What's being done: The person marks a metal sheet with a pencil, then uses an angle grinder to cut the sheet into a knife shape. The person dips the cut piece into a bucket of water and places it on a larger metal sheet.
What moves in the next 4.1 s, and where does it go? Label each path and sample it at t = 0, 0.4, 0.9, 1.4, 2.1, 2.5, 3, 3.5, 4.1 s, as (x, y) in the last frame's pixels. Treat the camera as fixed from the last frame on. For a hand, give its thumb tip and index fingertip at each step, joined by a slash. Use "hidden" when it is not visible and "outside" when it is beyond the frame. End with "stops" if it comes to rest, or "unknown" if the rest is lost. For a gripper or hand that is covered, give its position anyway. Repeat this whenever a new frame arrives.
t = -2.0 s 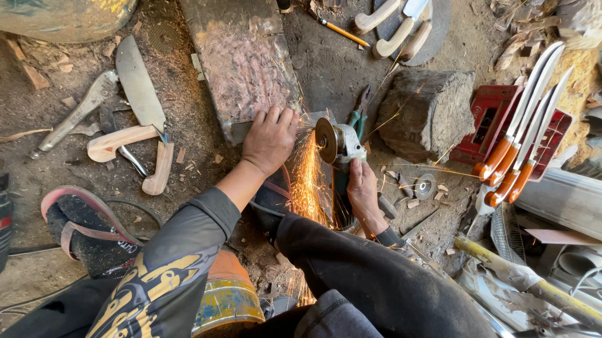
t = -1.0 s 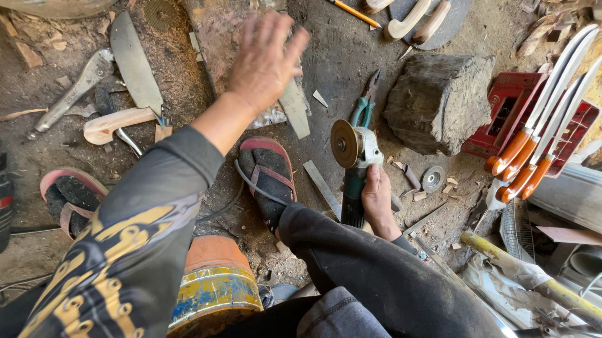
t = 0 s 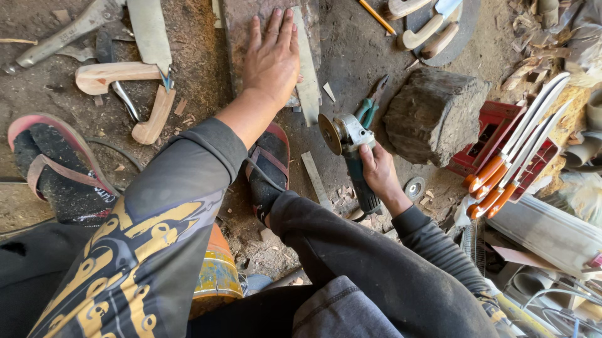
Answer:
angle grinder: (354, 155) (354, 151) (354, 148) (356, 142) (355, 139) (355, 135) (354, 134) (356, 144) (358, 147)
left hand: (289, 59)/(292, 15) (291, 63)/(291, 18) (296, 69)/(293, 20) (298, 70)/(292, 21) (287, 52)/(295, 18) (292, 50)/(298, 7) (293, 70)/(292, 24) (307, 76)/(300, 20) (305, 72)/(295, 9)
right hand: (362, 145)/(359, 144) (363, 142)/(360, 139) (363, 141)/(360, 135) (363, 139)/(360, 137) (361, 133)/(359, 134) (362, 132)/(359, 133) (359, 129)/(359, 130) (366, 136)/(358, 141) (370, 138)/(361, 140)

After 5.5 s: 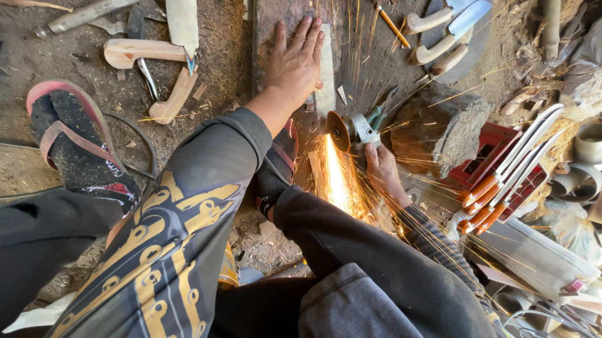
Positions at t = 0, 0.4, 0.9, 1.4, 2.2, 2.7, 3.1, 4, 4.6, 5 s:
angle grinder: (362, 148) (361, 146) (361, 147) (361, 149) (360, 151) (360, 150) (367, 163) (373, 175) (358, 160) (356, 158)
knife-shaped metal sheet piece: (325, 75) (325, 75) (325, 77) (326, 78) (326, 80) (328, 79) (327, 83) (342, 96) stops
left hand: (309, 60)/(323, 24) (312, 72)/(320, 33) (308, 62)/(321, 34) (306, 63)/(322, 33) (312, 65)/(325, 32) (323, 92)/(323, 38) (324, 89)/(329, 35) (334, 91)/(344, 73) (333, 109)/(340, 83) (332, 108)/(338, 85)
right hand: (368, 144)/(365, 143) (367, 142)/(363, 141) (366, 143)/(363, 140) (366, 144)/(361, 143) (366, 146)/(365, 152) (367, 145)/(367, 152) (387, 155)/(367, 159) (397, 178)/(369, 173) (376, 155)/(361, 153) (374, 153)/(358, 155)

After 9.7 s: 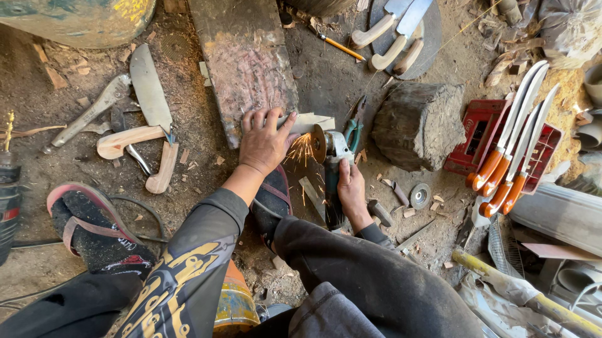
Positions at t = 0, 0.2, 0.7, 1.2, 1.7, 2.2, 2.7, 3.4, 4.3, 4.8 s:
angle grinder: (334, 166) (336, 164) (337, 167) (334, 164) (361, 176) (355, 167) (348, 147) (362, 148) (343, 136) (346, 171)
knife-shaped metal sheet piece: (303, 123) (301, 123) (300, 123) (301, 121) (301, 122) (301, 120) (301, 119) (296, 113) (294, 118) (296, 120)
left hand: (297, 137)/(295, 116) (296, 136)/(295, 116) (298, 139)/(295, 115) (298, 140)/(294, 115) (291, 135)/(291, 116) (283, 128)/(287, 122) (283, 129)/(286, 122) (290, 125)/(278, 108) (294, 134)/(277, 109) (289, 136)/(290, 105)
right hand: (344, 161)/(338, 166) (347, 158)/(338, 158) (350, 162)/(339, 166) (345, 159)/(337, 164) (373, 180)/(354, 169) (359, 156)/(364, 145) (331, 153)/(370, 132) (345, 151)/(385, 138) (329, 144)/(363, 122) (359, 167)/(336, 163)

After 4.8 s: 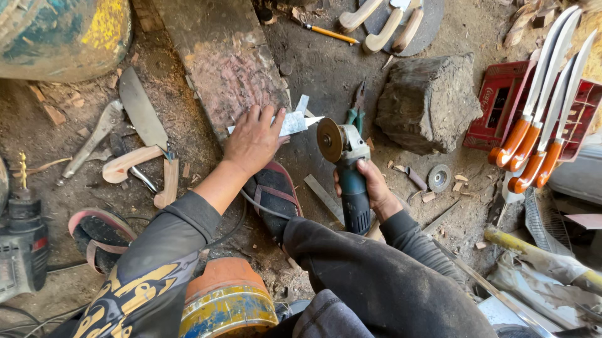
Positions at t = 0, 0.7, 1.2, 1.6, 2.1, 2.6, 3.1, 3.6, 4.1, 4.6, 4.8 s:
angle grinder: (349, 166) (342, 167) (342, 165) (341, 166) (347, 149) (366, 153) (361, 179) (355, 188) (365, 174) (346, 166) (345, 170)
knife-shaped metal sheet piece: (290, 123) (289, 125) (290, 125) (290, 124) (290, 110) (251, 90) (264, 107) (269, 111) (271, 111) (277, 114) (278, 114)
left hand: (285, 140)/(281, 109) (287, 141)/(280, 112) (289, 141)/(280, 111) (290, 139)/(280, 112) (287, 125)/(278, 108) (252, 90)/(247, 81) (268, 113)/(268, 111) (281, 122)/(275, 125) (293, 134)/(291, 115) (296, 133)/(294, 124) (298, 133)/(295, 124)
right hand: (360, 161)/(340, 159) (350, 161)/(335, 157) (350, 161)/(334, 157) (349, 163)/(332, 162) (357, 147)/(339, 151) (384, 156)/(355, 153) (383, 179)/(351, 173) (385, 184)/(352, 188) (386, 167)/(362, 169) (358, 157)/(349, 159) (358, 161)/(349, 164)

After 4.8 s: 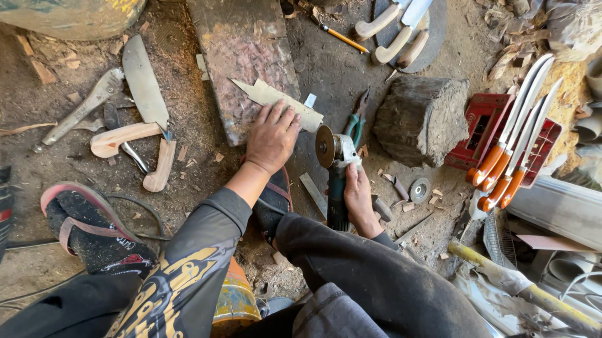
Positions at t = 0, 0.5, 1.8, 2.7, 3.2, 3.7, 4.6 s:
angle grinder: (338, 170) (336, 169) (342, 148) (344, 138) (347, 132) (346, 125) (345, 116)
right hand: (353, 163)/(340, 165) (353, 161)/(339, 164) (353, 149)/(345, 150) (353, 134)/(347, 130) (353, 128)/(347, 126) (353, 121)/(349, 117) (351, 109)/(349, 103)

